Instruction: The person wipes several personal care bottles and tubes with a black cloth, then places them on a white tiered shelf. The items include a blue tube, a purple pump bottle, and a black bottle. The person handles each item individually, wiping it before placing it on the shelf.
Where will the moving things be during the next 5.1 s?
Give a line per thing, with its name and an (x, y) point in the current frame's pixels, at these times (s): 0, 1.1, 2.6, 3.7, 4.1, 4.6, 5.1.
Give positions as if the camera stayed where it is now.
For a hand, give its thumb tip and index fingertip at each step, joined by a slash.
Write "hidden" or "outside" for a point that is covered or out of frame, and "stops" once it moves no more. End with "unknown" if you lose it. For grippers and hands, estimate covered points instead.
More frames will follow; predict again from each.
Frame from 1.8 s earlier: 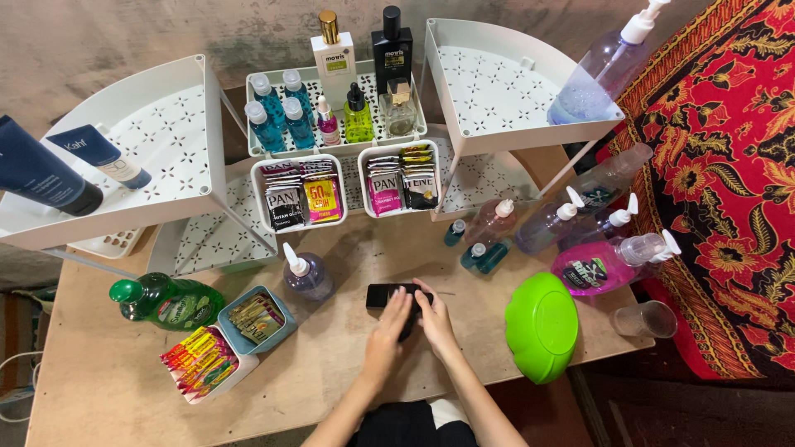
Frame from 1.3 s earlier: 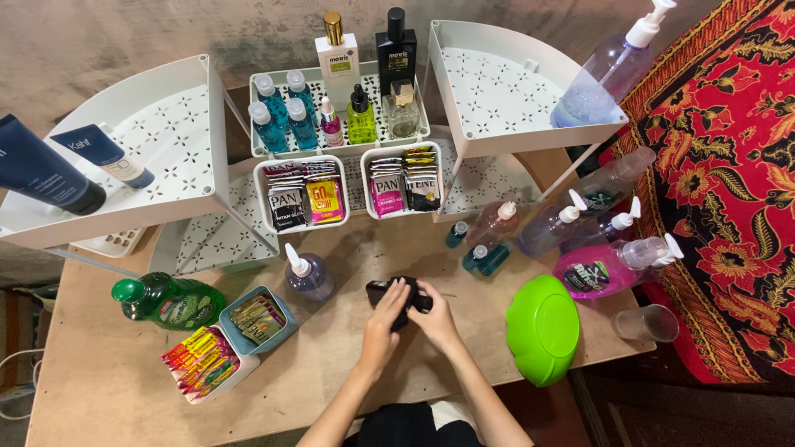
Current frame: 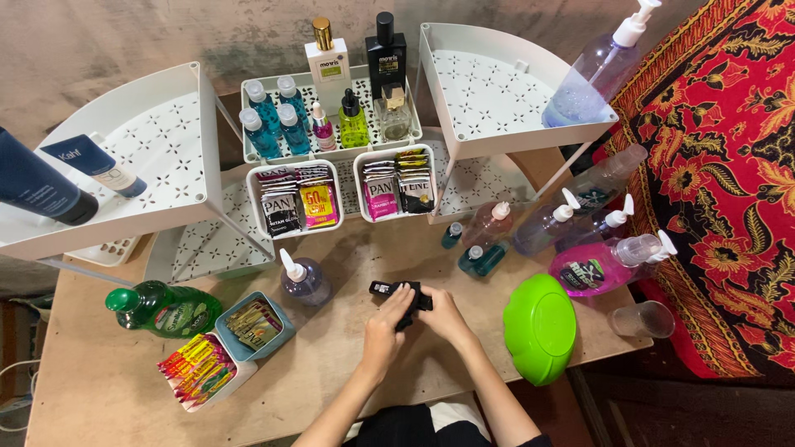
black perfume bottle with gold label: (400, 296) (409, 297) (400, 299) (427, 302) (443, 286) (440, 301) (435, 304)
small black cloth: (409, 309) (381, 302) (377, 294) (415, 292) (431, 291) (427, 286) (433, 272)
left hand: (393, 328)/(410, 293) (373, 321)/(385, 284) (385, 307)/(375, 280) (422, 305)/(424, 273) (452, 323)/(450, 286) (437, 319)/(443, 288) (436, 307)/(437, 275)
right hand: (411, 310)/(408, 288) (409, 309)/(430, 271) (407, 319)/(410, 269) (446, 275)/(416, 278) (458, 274)/(429, 274) (455, 278)/(429, 283) (446, 282)/(422, 281)

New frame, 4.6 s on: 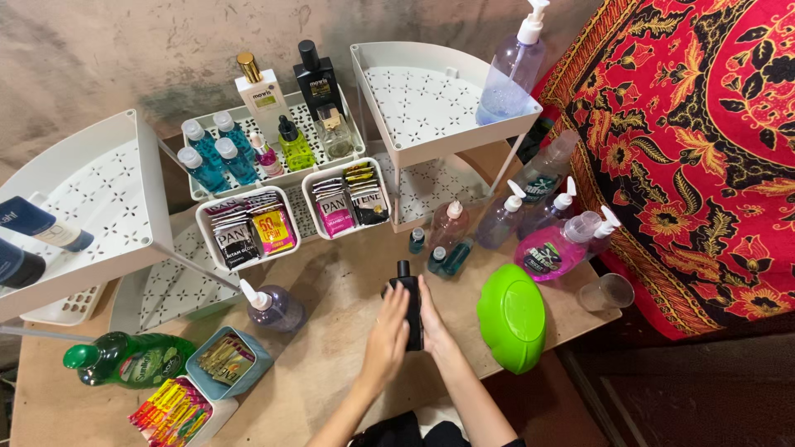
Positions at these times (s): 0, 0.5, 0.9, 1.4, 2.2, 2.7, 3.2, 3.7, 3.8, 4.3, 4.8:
black perfume bottle with gold label: (410, 305) (407, 309) (411, 299) (401, 302) (400, 328) (406, 308) (409, 307) (405, 311) (402, 309) (414, 311) (409, 308)
small black cloth: (390, 292) (394, 277) (389, 281) (382, 285) (383, 277) (397, 294) (388, 289) (399, 312) (401, 317) (412, 344) (426, 334)
left hand: (404, 323)/(405, 292) (401, 311)/(397, 280) (412, 327)/(402, 294) (400, 311)/(377, 282) (364, 263)/(387, 267) (397, 313)/(395, 284) (402, 318)/(400, 285) (385, 304)/(386, 278) (383, 305)/(380, 280) (413, 334)/(408, 302) (415, 352)/(425, 329)
right hand: (421, 280)/(397, 289) (414, 286)/(392, 289) (420, 276)/(399, 282) (408, 281)/(392, 284) (396, 304)/(380, 308) (411, 287)/(385, 287) (417, 286)/(388, 281) (413, 290)/(389, 280) (409, 288)/(390, 278) (420, 291)/(399, 274) (418, 286)/(393, 276)

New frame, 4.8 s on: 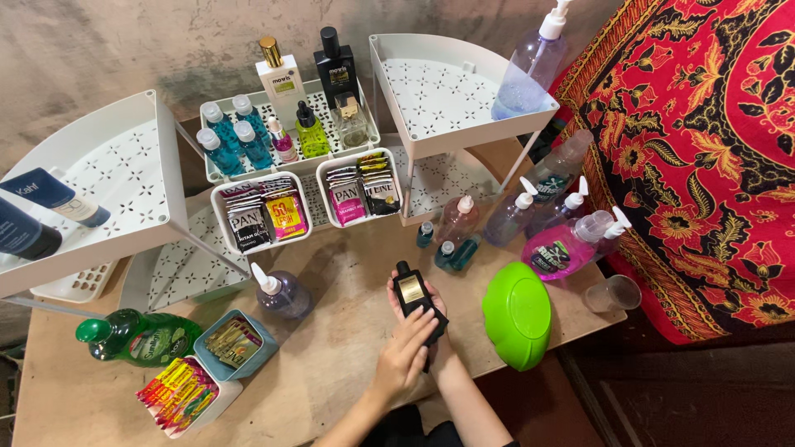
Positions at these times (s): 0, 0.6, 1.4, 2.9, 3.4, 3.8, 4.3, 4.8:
black perfume bottle with gold label: (416, 302) (401, 301) (400, 302) (378, 314) (383, 304) (376, 309) (381, 304) (385, 309)
small black cloth: (434, 327) (400, 299) (388, 315) (361, 281) (356, 288) (353, 294) (348, 301) (366, 312)
left hand: (422, 344)/(433, 321) (390, 314)/(398, 292) (383, 312)/(396, 298) (362, 306)/(359, 286) (372, 305)/(355, 279) (362, 292)/(345, 268) (347, 304)/(340, 281) (370, 337)/(385, 322)
right hand: (426, 280)/(401, 269) (417, 283)/(395, 284) (411, 289)/(394, 297) (384, 294)/(370, 291) (389, 289)/(388, 273) (379, 290)/(381, 272) (389, 291)/(375, 294) (392, 291)/(377, 295)

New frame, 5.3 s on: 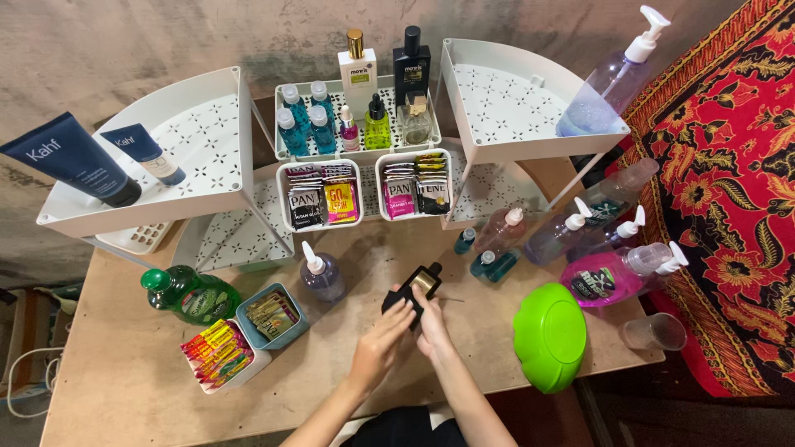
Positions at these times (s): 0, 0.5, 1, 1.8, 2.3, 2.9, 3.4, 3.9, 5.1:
black perfume bottle with gold label: (419, 293) (410, 297) (412, 284) (399, 306) (403, 306) (406, 307) (401, 313) (399, 311) (417, 294)
small black cloth: (395, 302) (393, 295) (395, 301) (389, 272) (390, 274) (392, 276) (384, 270) (382, 282) (400, 308)
left hand: (397, 328)/(410, 310) (406, 317)/(411, 297) (426, 332)/(417, 295) (393, 292)/(388, 265) (401, 284)/(390, 257) (396, 296)/(382, 269) (386, 274)/(378, 256) (383, 288)/(383, 289) (422, 341)/(410, 305)
right hand: (419, 288)/(407, 287) (425, 290)/(410, 284) (425, 285)/(410, 282) (407, 296)/(397, 286) (413, 296)/(398, 290) (417, 299)/(400, 294) (403, 305)/(394, 293) (402, 303)/(399, 286) (429, 288)/(405, 289)

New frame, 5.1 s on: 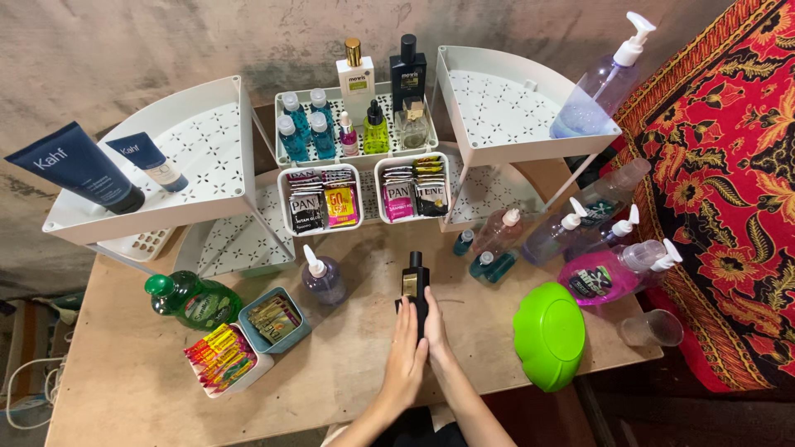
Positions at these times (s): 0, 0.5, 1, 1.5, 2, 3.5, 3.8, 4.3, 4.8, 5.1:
black perfume bottle with gold label: (416, 293) (411, 294) (417, 292) (412, 293) (417, 291) (413, 309) (413, 305) (394, 306) (399, 306) (402, 290)
small black cloth: (400, 305) (403, 298) (416, 312) (431, 308) (435, 310) (396, 276) (403, 290) (379, 291) (384, 284) (387, 279)
left hand: (423, 338)/(410, 302) (409, 326)/(417, 298) (407, 328)/(409, 303) (427, 335)/(430, 305) (434, 346)/(437, 313) (392, 302)/(395, 278) (408, 319)/(410, 292) (377, 291)/(377, 273) (378, 289)/(381, 277) (388, 296)/(386, 278)
right hand: (428, 287)/(404, 289) (426, 294)/(417, 282) (429, 293)/(418, 284) (435, 301)/(399, 287) (442, 295)/(410, 280) (429, 291)/(406, 285) (428, 296)/(401, 287) (389, 307)/(392, 285) (397, 307)/(396, 295) (398, 299)/(403, 272)

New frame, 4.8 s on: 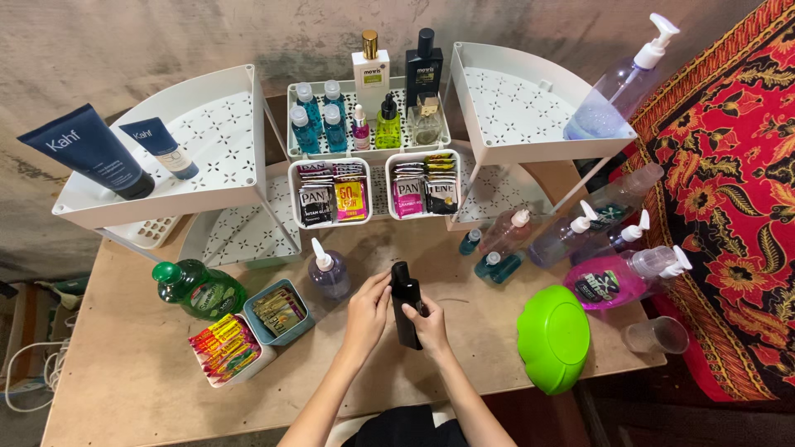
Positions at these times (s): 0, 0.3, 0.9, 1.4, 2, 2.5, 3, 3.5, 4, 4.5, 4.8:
black perfume bottle with gold label: (406, 304) (410, 289) (413, 287) (420, 286) (432, 286) (430, 289) (423, 300) stops
small black cloth: (393, 282) (396, 277) (400, 282) (411, 275) (418, 296) (416, 293) (408, 289) (418, 287) (409, 274) (404, 291) (404, 275)
left hand: (387, 287)/(390, 275) (396, 294)/(395, 276) (406, 296)/(407, 278) (421, 312)/(423, 285) (441, 331)/(434, 295) (436, 326)/(429, 293) (418, 322)/(410, 291) (417, 305)/(414, 275) (413, 301)/(407, 271) (425, 320)/(416, 288) (423, 304)/(417, 273)
right hand: (404, 306)/(403, 293) (405, 297)/(411, 270) (409, 298)/(420, 266) (439, 279)/(416, 278) (448, 276)/(422, 280) (445, 283)/(421, 281) (440, 286)/(428, 281) (443, 290)/(420, 285) (437, 293)/(411, 288) (436, 288)/(409, 286) (432, 294)/(408, 290)

